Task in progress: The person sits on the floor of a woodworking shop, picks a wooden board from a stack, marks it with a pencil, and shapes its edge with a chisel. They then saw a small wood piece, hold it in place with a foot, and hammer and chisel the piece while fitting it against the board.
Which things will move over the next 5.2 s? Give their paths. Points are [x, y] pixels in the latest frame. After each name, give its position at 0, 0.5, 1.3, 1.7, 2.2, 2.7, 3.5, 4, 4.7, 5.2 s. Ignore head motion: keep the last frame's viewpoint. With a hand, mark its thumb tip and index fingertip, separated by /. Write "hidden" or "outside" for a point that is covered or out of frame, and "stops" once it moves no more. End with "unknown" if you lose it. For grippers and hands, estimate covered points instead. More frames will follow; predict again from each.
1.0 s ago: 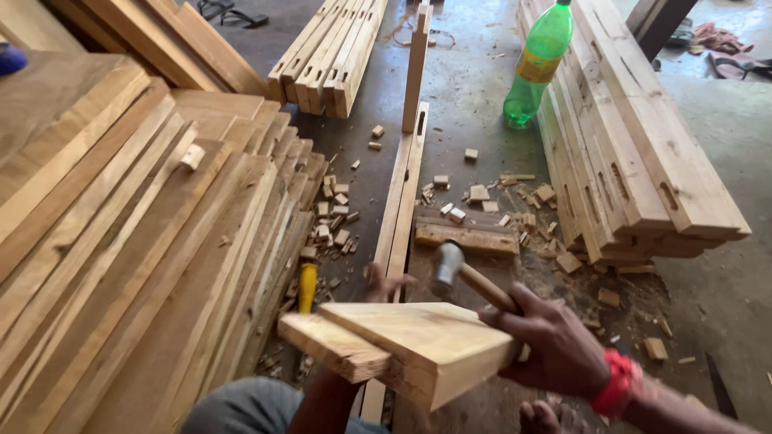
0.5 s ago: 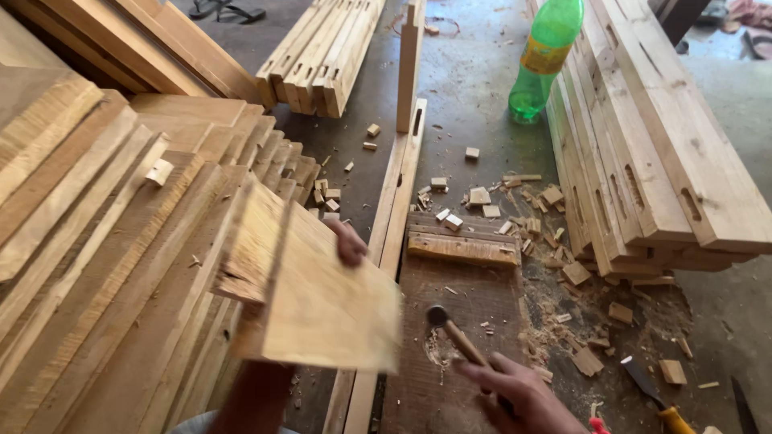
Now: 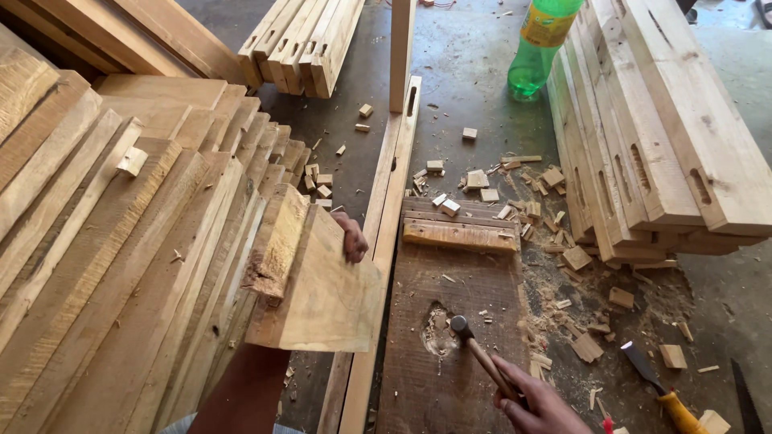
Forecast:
wide wooden board with tenon: [316, 280] [326, 288] [322, 290] [314, 290] [317, 292] [328, 286] [362, 272] [363, 275] stops
hammer with wooden handle: [480, 354] [485, 356] [490, 348] [441, 268] [412, 274] [429, 251] [384, 198] [386, 181] hidden hidden
left hand: [311, 223]/[344, 233] [322, 240]/[357, 246] [318, 256]/[355, 258] [305, 247]/[345, 255] [314, 251]/[346, 261] [318, 247]/[355, 241] [345, 205]/[385, 227] [346, 200]/[388, 226] [347, 213]/[384, 238] [354, 212]/[387, 235]
right hand: [503, 403]/[493, 355] [498, 397]/[490, 376] [499, 383]/[491, 359] [455, 307]/[445, 264] [426, 299]/[412, 255] [447, 293]/[444, 277] [495, 228]/[473, 210] [490, 205]/[496, 212] [502, 131]/[508, 133] [483, 235]/[483, 241]

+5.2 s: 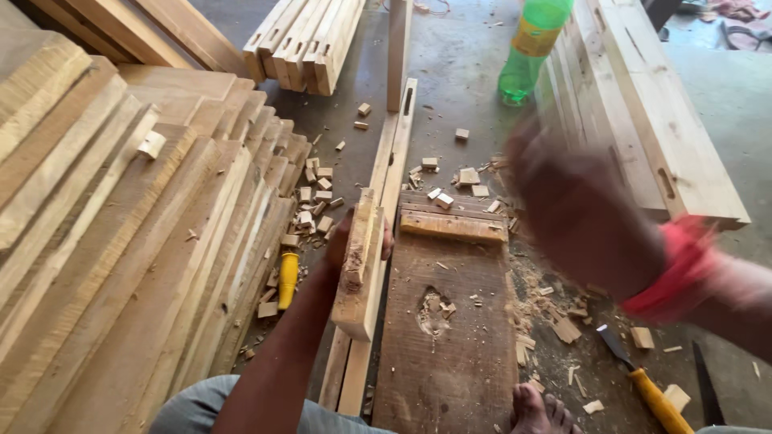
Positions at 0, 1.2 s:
right hand: [481, 217]/[481, 223] [547, 127]/[532, 130]

